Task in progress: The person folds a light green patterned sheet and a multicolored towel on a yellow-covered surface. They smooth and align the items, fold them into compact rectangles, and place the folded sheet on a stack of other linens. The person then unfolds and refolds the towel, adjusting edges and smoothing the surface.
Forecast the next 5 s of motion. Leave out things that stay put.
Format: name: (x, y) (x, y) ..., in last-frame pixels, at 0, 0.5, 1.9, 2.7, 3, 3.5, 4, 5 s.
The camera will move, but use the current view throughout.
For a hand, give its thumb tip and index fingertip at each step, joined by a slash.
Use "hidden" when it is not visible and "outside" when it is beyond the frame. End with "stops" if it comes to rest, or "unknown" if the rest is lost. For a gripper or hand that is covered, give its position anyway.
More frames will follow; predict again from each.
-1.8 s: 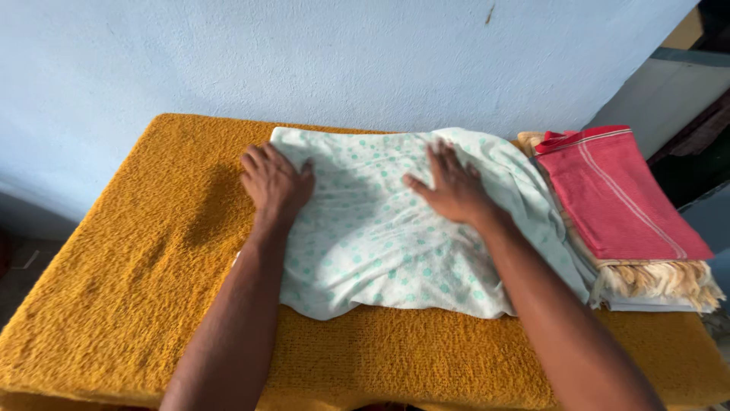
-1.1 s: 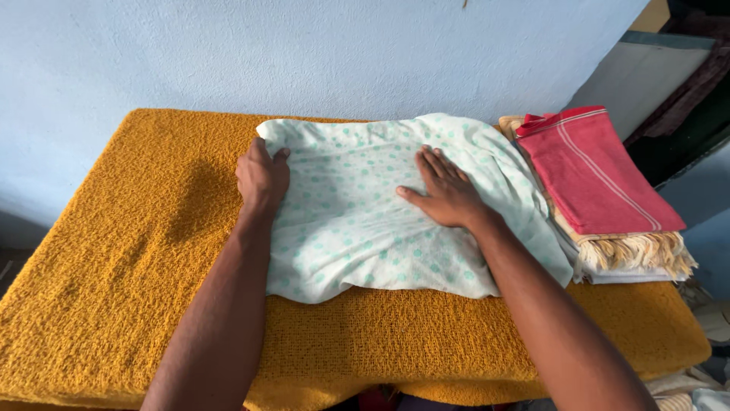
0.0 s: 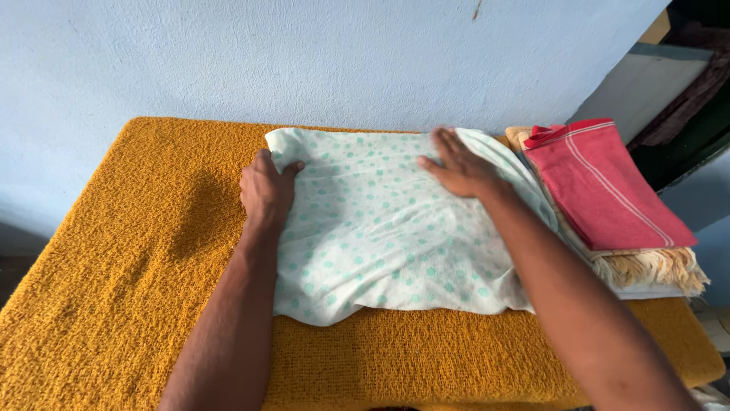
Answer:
light green polka-dot sheet: (399, 223) (410, 218) (374, 196) (346, 217) (431, 219) (434, 222) (417, 219) (433, 245)
left hand: (302, 165)/(274, 163) (308, 161)/(259, 149) (374, 128)/(364, 110) (350, 132)/(318, 119) (450, 108)/(412, 90) (388, 152)/(384, 125) (399, 146)/(390, 134) (411, 120)/(384, 105)
right hand: (420, 161)/(434, 131) (496, 182)/(520, 154) (378, 230)/(359, 188) (394, 279)/(393, 228) (539, 245)/(580, 223) (445, 312)/(417, 246) (442, 256)/(427, 225) (538, 306)/(562, 246)

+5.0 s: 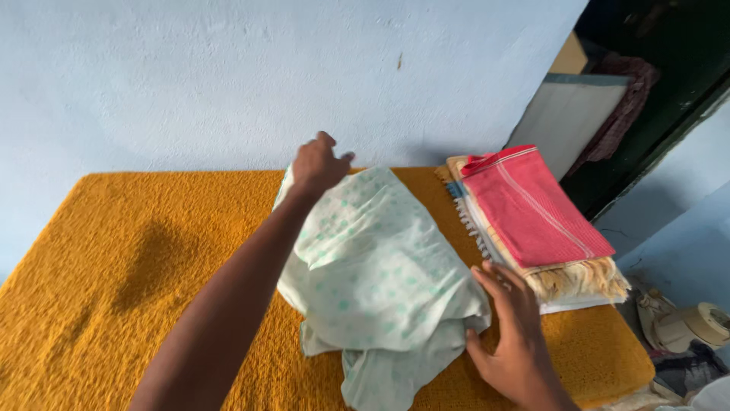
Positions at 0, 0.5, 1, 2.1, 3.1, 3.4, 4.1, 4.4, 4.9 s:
light green polka-dot sheet: (376, 274) (361, 276) (407, 269) (433, 243) (451, 244) (452, 238) (388, 257) (386, 271) (385, 265)
left hand: (354, 158)/(330, 146) (287, 218)/(264, 226) (407, 177)/(403, 158) (309, 224)/(268, 212) (388, 219)/(382, 200) (409, 231)/(400, 211) (317, 179)/(357, 182) (335, 177)/(296, 164) (415, 235)/(408, 210)
right hand: (467, 324)/(477, 266) (408, 289)/(368, 250) (504, 223)/(498, 200) (330, 377)/(331, 311) (566, 241)/(607, 233) (558, 222)/(566, 223) (443, 320)/(380, 298) (409, 287)/(401, 267) (383, 314)/(412, 248)

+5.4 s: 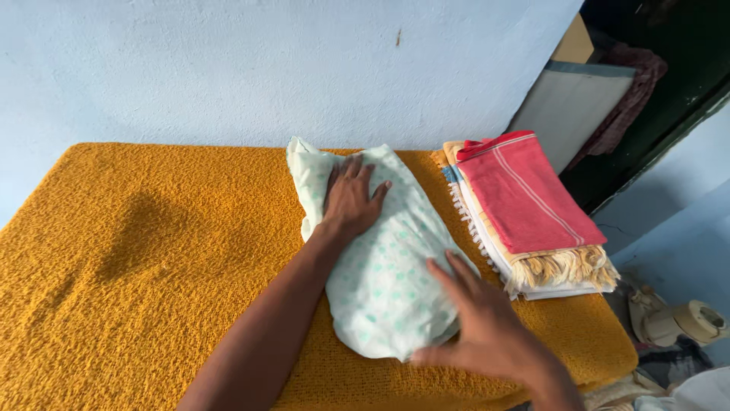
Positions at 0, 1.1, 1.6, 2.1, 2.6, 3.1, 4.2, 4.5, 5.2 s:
light green polka-dot sheet: (382, 251) (425, 203) (408, 183) (402, 236) (404, 242) (405, 231) (408, 237) stops
left hand: (388, 181)/(374, 160) (397, 142)/(391, 155) (318, 121)/(360, 119) (356, 162)/(355, 163) (353, 162)/(335, 152) (420, 332)/(429, 275) (420, 316)/(422, 309) (441, 266)/(435, 231) (444, 292)/(436, 253)
right hand: (415, 340)/(440, 251) (458, 191)/(467, 166) (430, 256)/(375, 213) (371, 252)/(376, 207) (427, 344)/(441, 278) (447, 339)/(437, 283) (452, 265)/(461, 266) (424, 165)/(435, 154) (437, 139)/(433, 135)

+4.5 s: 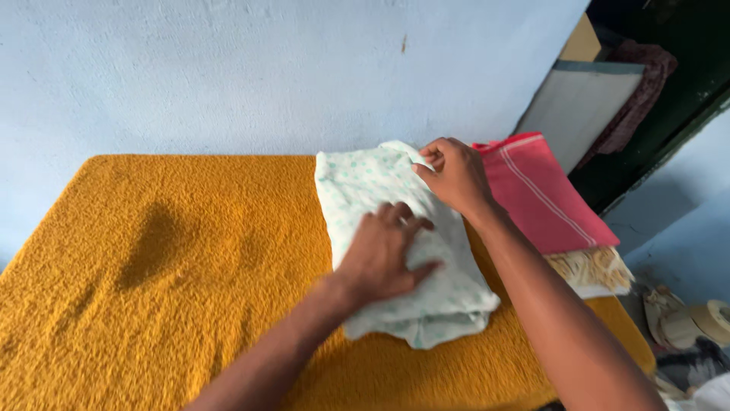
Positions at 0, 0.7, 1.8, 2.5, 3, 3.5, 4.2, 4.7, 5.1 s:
light green polka-dot sheet: (399, 240) (400, 240) (398, 238) (398, 229) (401, 241) (402, 242) (398, 247) (399, 245) (414, 237)
left hand: (435, 268)/(428, 233) (439, 294)/(430, 255) (444, 294)/(407, 229) (400, 272)/(366, 225) (412, 280)/(362, 220) (413, 313)/(435, 274) (416, 310)/(419, 265) (369, 237)/(356, 205) (400, 230)/(365, 163)
right hand: (414, 168)/(425, 157) (427, 141)/(424, 137) (406, 180)/(404, 155) (396, 226)/(412, 197) (381, 235)/(382, 196) (361, 220)/(360, 189) (409, 206)/(429, 172) (413, 229)/(421, 212) (434, 222)/(458, 167)

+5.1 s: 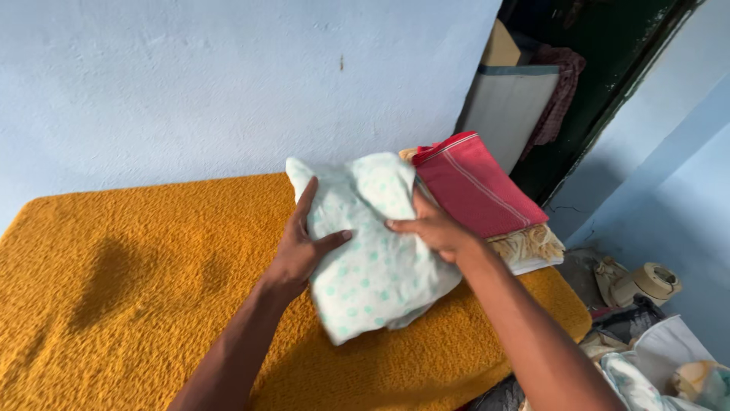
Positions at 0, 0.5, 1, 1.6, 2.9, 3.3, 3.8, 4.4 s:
light green polka-dot sheet: (371, 242) (501, 193) (506, 191) (493, 193) stops
white floral-print cloth: (636, 385) (636, 385) (636, 385) (636, 385) (636, 385) (636, 385) (636, 385) outside
left hand: (356, 237)/(317, 180) (481, 195)/(430, 144) (485, 216)/(444, 173) (491, 217)/(442, 186) (404, 250)/(393, 252) (591, 356)/(582, 347) outside outside
right hand: (388, 226)/(404, 174) (509, 178)/(515, 147) (541, 181)/(546, 164) (515, 180)/(534, 183) (410, 250)/(414, 249) (600, 361)/(605, 356) outside outside

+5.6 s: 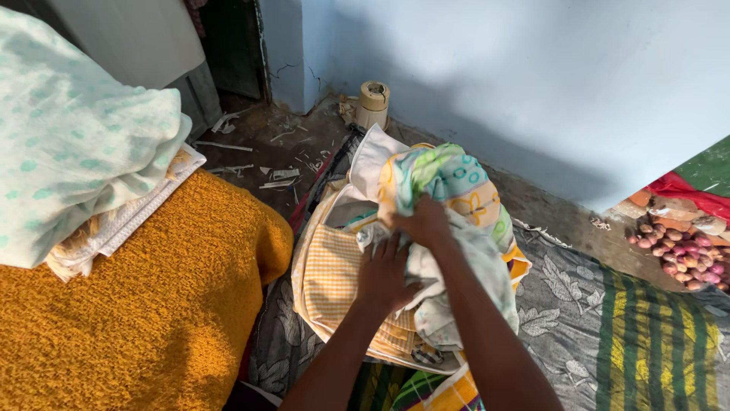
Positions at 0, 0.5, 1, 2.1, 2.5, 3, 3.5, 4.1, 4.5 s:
white floral-print cloth: (462, 280) (432, 276) (422, 287) (424, 308) (425, 313) (430, 314) (422, 311) (419, 337) (419, 337)
multicolored patterned towel: (445, 186) (428, 186) (461, 139) (421, 191) (493, 148) (446, 183) (465, 162) (391, 200) (395, 216)
left hand: (424, 282)/(405, 237) (410, 284)/(394, 250) (402, 248)/(397, 235) (380, 251)/(372, 236) (413, 248)/(414, 234) (390, 252)/(385, 235) (426, 231)/(429, 222) (371, 216)/(385, 214) (362, 194)/(385, 194)
right hand: (395, 215)/(412, 206) (391, 195)/(392, 194) (530, 91)/(524, 84) (510, 157)/(492, 142) (598, 126)/(577, 108) (544, 133)/(532, 123) (558, 107)/(554, 77) (427, 199)/(419, 133) (439, 264)/(450, 230)

